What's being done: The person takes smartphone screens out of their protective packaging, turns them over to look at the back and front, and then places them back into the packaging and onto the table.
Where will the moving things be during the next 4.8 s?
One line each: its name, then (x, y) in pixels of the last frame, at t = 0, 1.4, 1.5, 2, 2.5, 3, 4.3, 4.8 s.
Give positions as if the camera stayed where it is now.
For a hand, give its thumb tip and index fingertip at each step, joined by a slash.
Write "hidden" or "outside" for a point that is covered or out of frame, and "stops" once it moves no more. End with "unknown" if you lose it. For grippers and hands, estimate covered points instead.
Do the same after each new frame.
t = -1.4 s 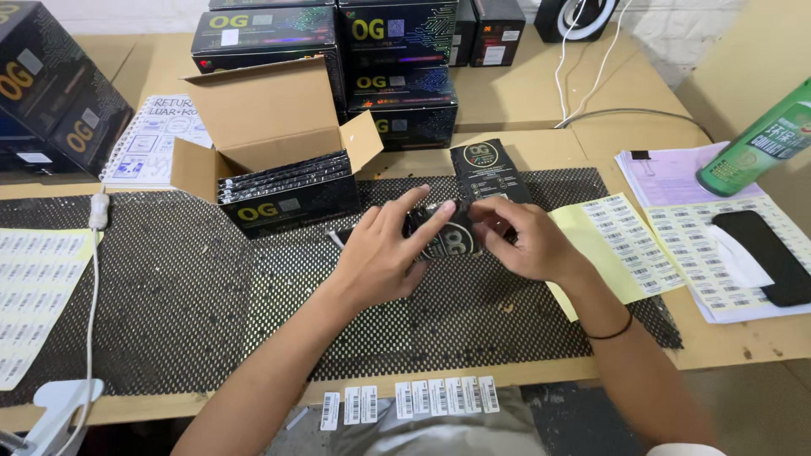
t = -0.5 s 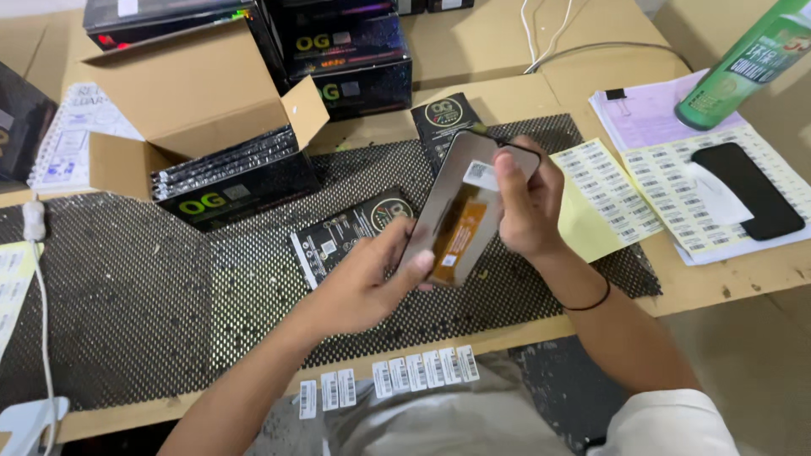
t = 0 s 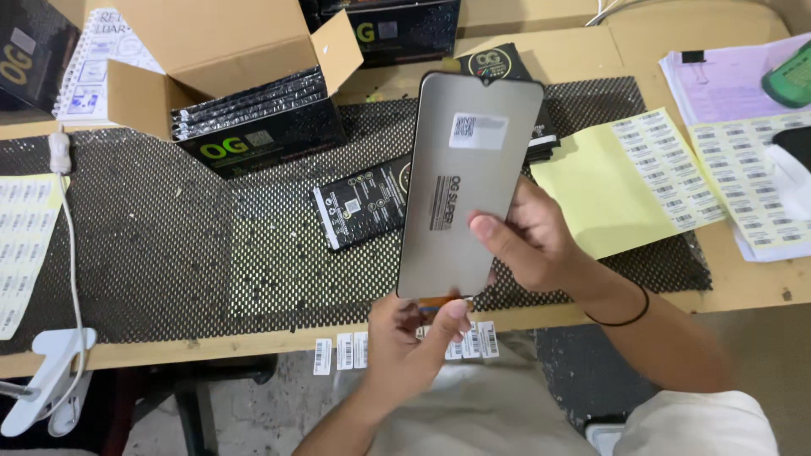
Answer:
smartphone screen with orange flex cable: (464, 186) (432, 188) (437, 183) (486, 123) (458, 155) (455, 155) (441, 191) (440, 200)
left hand: (460, 303)/(462, 305) (474, 300)/(479, 311) (473, 297)/(477, 305) (443, 333)/(432, 297) (465, 388)/(466, 364) (453, 370)/(475, 359) (471, 307)/(459, 324) (475, 304)/(477, 310)
right hand: (478, 223)/(464, 195) (460, 207)/(435, 183) (464, 204)/(438, 179) (498, 145)/(486, 139) (483, 148)/(486, 153) (486, 145)/(481, 144) (467, 206)/(438, 198) (480, 218)/(442, 206)

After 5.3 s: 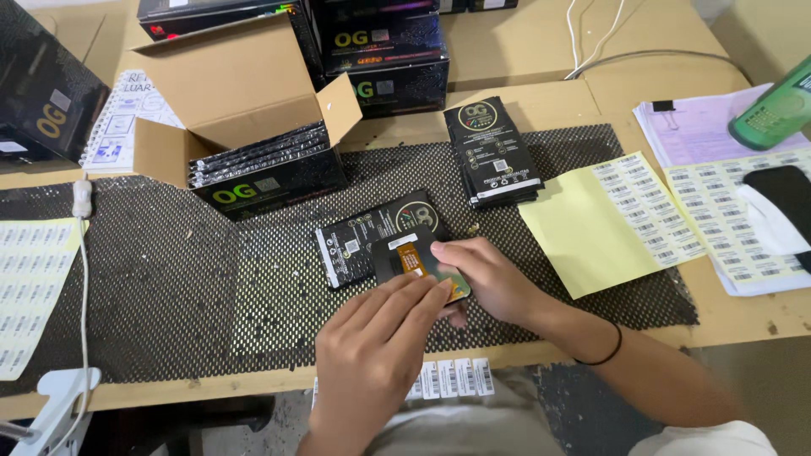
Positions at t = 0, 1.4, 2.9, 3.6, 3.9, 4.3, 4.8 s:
smartphone screen with orange flex cable: (418, 266) (421, 270) (405, 292) (456, 321) (453, 326) (453, 314) (440, 274)
clear printed protective film: hidden (481, 397) (494, 384) (473, 316) (474, 314) (479, 313) (440, 274)
left hand: (433, 300)/(447, 286) (441, 361)/(389, 316) (425, 368)/(379, 320) (406, 353)/(428, 303) (386, 326)/(418, 303) (390, 333)/(428, 314) (378, 312)/(404, 278)
right hand: (440, 246)/(434, 251) (581, 439)/(571, 434) (571, 356)/(567, 357) (538, 247)/(533, 258) (555, 259)/(548, 262) (561, 283)/(559, 284) (553, 230)/(553, 233)

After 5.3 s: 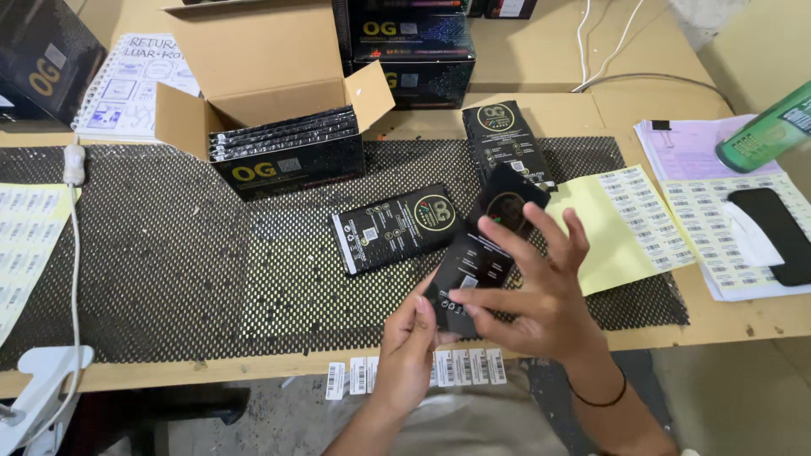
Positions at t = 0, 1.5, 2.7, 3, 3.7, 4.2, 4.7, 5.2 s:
smartphone screen with orange flex cable: (485, 251) (486, 278) (452, 344) (454, 350) (445, 295) (402, 268) (455, 256) (450, 240)
clear printed protective film: (485, 251) (486, 278) (452, 344) (454, 350) hidden hidden hidden hidden
left hand: (426, 300)/(446, 267) (457, 319)/(456, 322) (421, 302)/(409, 343) (432, 300)/(403, 346) (438, 342)/(452, 356) (419, 303)/(388, 269) (451, 322)/(419, 254) (476, 352)/(471, 366)
right hand: (466, 298)/(449, 297) (495, 302)/(485, 298) (467, 364)/(470, 380) (471, 371)/(483, 389) (452, 374)/(456, 324) (490, 395)/(469, 375) (479, 327)/(471, 317) (497, 310)/(497, 323)

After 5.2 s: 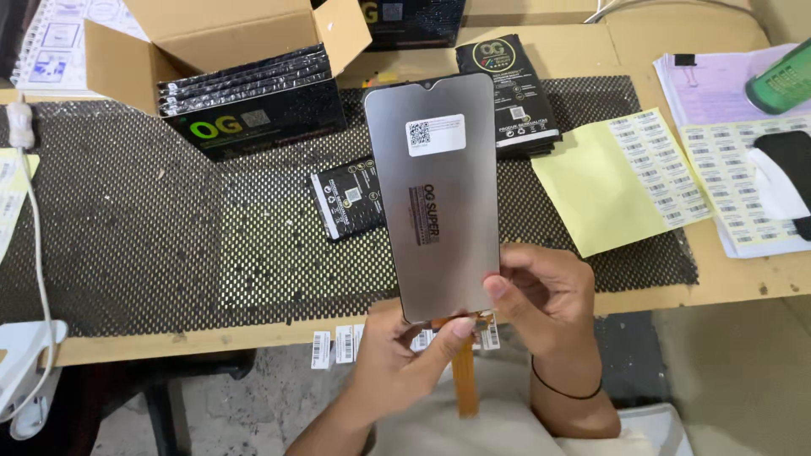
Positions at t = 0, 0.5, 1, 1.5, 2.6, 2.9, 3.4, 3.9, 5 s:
smartphone screen with orange flex cable: (437, 199) (441, 191) (431, 177) (451, 180) (498, 144) (471, 147) (460, 194) (461, 251) (457, 280)
left hand: (466, 322)/(461, 336) (442, 314)/(424, 356) (463, 302)/(469, 319) (426, 315)/(404, 360) (466, 373)/(452, 318) (473, 400)/(480, 381) (407, 407)/(410, 337) (381, 321)/(340, 257) (431, 331)/(440, 296)
right hand: (490, 277)/(490, 290) (488, 264)/(485, 280) (471, 260)/(485, 284) (488, 262)/(487, 289) (527, 213)/(528, 241) (508, 203)/(521, 244) (499, 264)/(507, 290) (494, 322)/(490, 325) (517, 324)/(549, 349)

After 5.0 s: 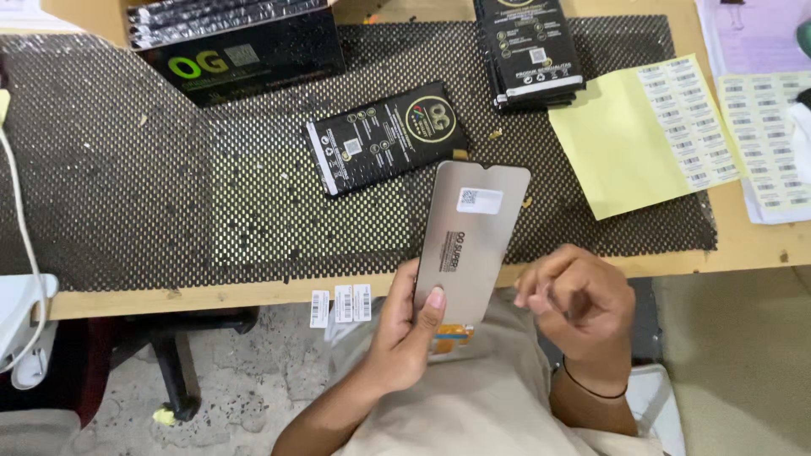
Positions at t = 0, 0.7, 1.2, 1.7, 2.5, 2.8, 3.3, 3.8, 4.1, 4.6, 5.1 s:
black OG packaging sleeve: (384, 138) (384, 138) (384, 138) (395, 136) (449, 102) (431, 111) (422, 105) (423, 104) (417, 92) outside outside
smartphone screen with orange flex cable: (466, 243) (465, 245) (485, 253) (569, 140) (597, 1) (602, 0) (587, 17) (581, 21) hidden hidden hidden
white barcode sticker: hidden (470, 235) (489, 235) (577, 121) outside outside (623, 13) (616, 13) hidden hidden hidden
left hand: (437, 295)/(447, 260) (443, 299)/(448, 264) (453, 301)/(468, 259) (406, 188)/(372, 85) (470, 164)/(443, 44) (452, 138)/(435, 50) (460, 142)/(414, 39) (459, 139)/(417, 44) (454, 129)/(408, 37) outside outside
right hand: (529, 290)/(562, 317) (492, 225)/(545, 200) (504, 239)/(508, 205) (600, 131)/(664, 18) outside (655, 0)/outside (638, 28)/outside (623, 37)/outside (460, 139)/(480, 76) (525, 86)/(544, 22) (558, 35)/(577, 9)

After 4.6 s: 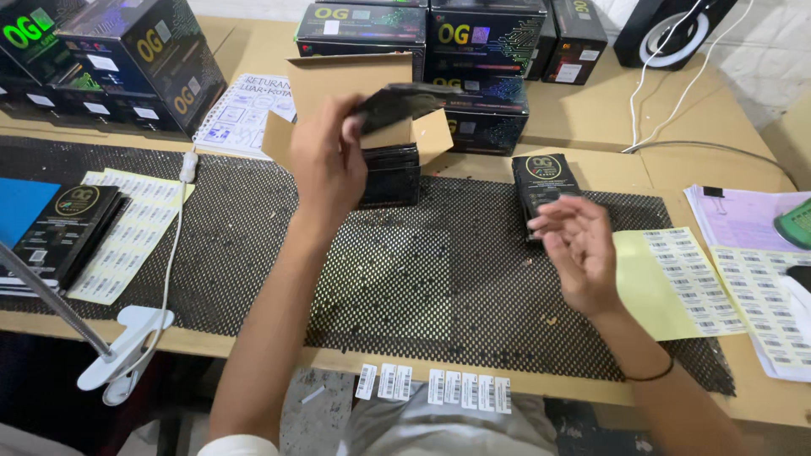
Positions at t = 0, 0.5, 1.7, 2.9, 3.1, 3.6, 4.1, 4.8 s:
black OG packaging sleeve: (387, 106) (381, 140) hidden hidden hidden hidden hidden hidden
black OG packaging sleeve: (547, 187) (551, 199) (495, 238) (438, 250) stops
smartphone screen with orange flex cable: hidden hidden hidden (512, 299) (507, 292) (495, 294) (484, 298) (487, 289)
left hand: (353, 118)/(365, 100) (373, 128)/(370, 126) (509, 269)/(510, 200) (471, 337)/(475, 336) (495, 394)/(482, 408) (464, 394)/(453, 436) (488, 405)/(495, 407) (494, 392)/(484, 404)
right hand: (545, 234)/(558, 198) (573, 204)/(588, 190) (548, 237)/(537, 222) (503, 342)/(494, 344) (506, 338)/(505, 339) (499, 327)/(507, 342) (493, 330)/(496, 344) (492, 321)/(498, 339)

